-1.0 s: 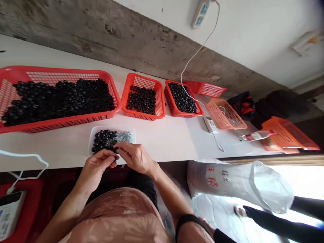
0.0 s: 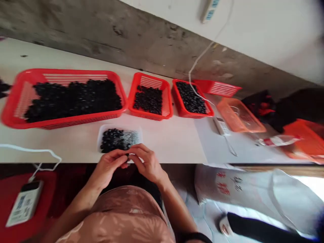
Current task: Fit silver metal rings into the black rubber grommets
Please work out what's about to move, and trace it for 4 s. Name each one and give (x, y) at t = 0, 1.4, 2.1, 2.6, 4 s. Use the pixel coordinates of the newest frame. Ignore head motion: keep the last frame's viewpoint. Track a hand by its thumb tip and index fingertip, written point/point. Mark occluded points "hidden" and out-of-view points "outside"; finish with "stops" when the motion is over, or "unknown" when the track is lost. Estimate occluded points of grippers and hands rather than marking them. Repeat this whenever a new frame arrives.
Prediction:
black rubber grommet: (128, 157) (121, 155) stops
left hand: (128, 157)/(127, 155) (121, 155)/(122, 156) stops
right hand: (130, 155)/(124, 153) (118, 159)/(118, 150) stops

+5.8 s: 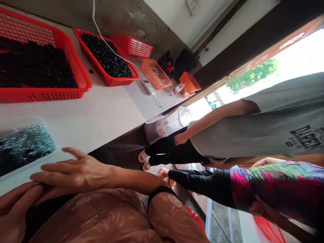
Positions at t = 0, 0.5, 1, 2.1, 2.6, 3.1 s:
black rubber grommet: hidden outside outside (2, 188) (6, 187) (23, 179)

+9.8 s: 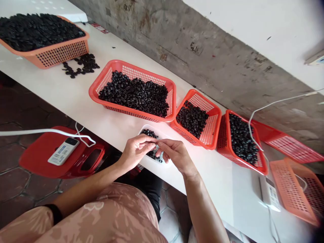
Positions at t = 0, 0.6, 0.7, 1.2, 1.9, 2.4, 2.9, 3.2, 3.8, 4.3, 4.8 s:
black rubber grommet: (156, 142) (154, 145) (154, 145) (154, 146) (159, 150) (161, 153) (161, 148) (160, 148) (163, 154) (165, 157) (165, 158)
silver metal ring: hidden hidden hidden hidden (162, 149) (161, 151) (161, 148) (160, 148) (163, 154) (165, 157) (165, 157)
left hand: (154, 145)/(157, 142) (152, 147)/(155, 145) (152, 147)/(155, 145) (152, 147)/(155, 146) (160, 153)/(161, 143) (163, 153)/(163, 145) (160, 147)/(159, 147) (161, 148)/(158, 147) (166, 153)/(164, 154) (166, 156)/(166, 154) (168, 159)/(167, 151)
right hand: (159, 142)/(154, 143) (160, 148)/(159, 147) (159, 148)/(159, 146) (161, 145)/(160, 146) (165, 148)/(162, 149) (164, 151)/(161, 151) (166, 151)/(162, 150) (161, 153)/(159, 156) (168, 155)/(163, 152) (170, 157)/(164, 152) (172, 158)/(165, 153)

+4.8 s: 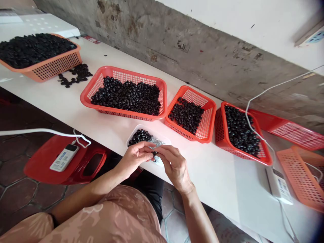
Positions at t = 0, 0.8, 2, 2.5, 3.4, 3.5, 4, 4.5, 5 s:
left hand: (156, 154)/(156, 147) (160, 154)/(163, 155) (159, 157)/(162, 158) (161, 159)/(164, 158) (141, 142)/(142, 142) (141, 143)/(142, 142) (143, 146)/(144, 144) (147, 147)/(149, 142) (145, 146)/(148, 143)
right hand: (160, 153)/(153, 149) (157, 158)/(157, 148) (154, 156)/(157, 150) (154, 159)/(154, 155) (162, 138)/(160, 139) (153, 148)/(149, 148) (149, 149)/(148, 150) (151, 145)/(149, 146) (154, 151)/(153, 155)

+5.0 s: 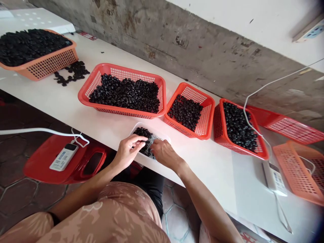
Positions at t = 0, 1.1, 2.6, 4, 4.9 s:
black rubber grommet: (147, 140) (146, 140) (147, 143) (149, 141) (154, 160)
silver metal ring: hidden hidden (148, 147) (150, 143) (154, 160)
left hand: (145, 143)/(148, 141) (145, 143)/(147, 140) (147, 144)/(147, 140) (149, 141)/(149, 145) (154, 161)/(155, 158)
right hand: (154, 148)/(153, 152) (156, 144)/(153, 145) (149, 147)/(148, 151) (155, 151)/(148, 144) (150, 160)/(154, 158)

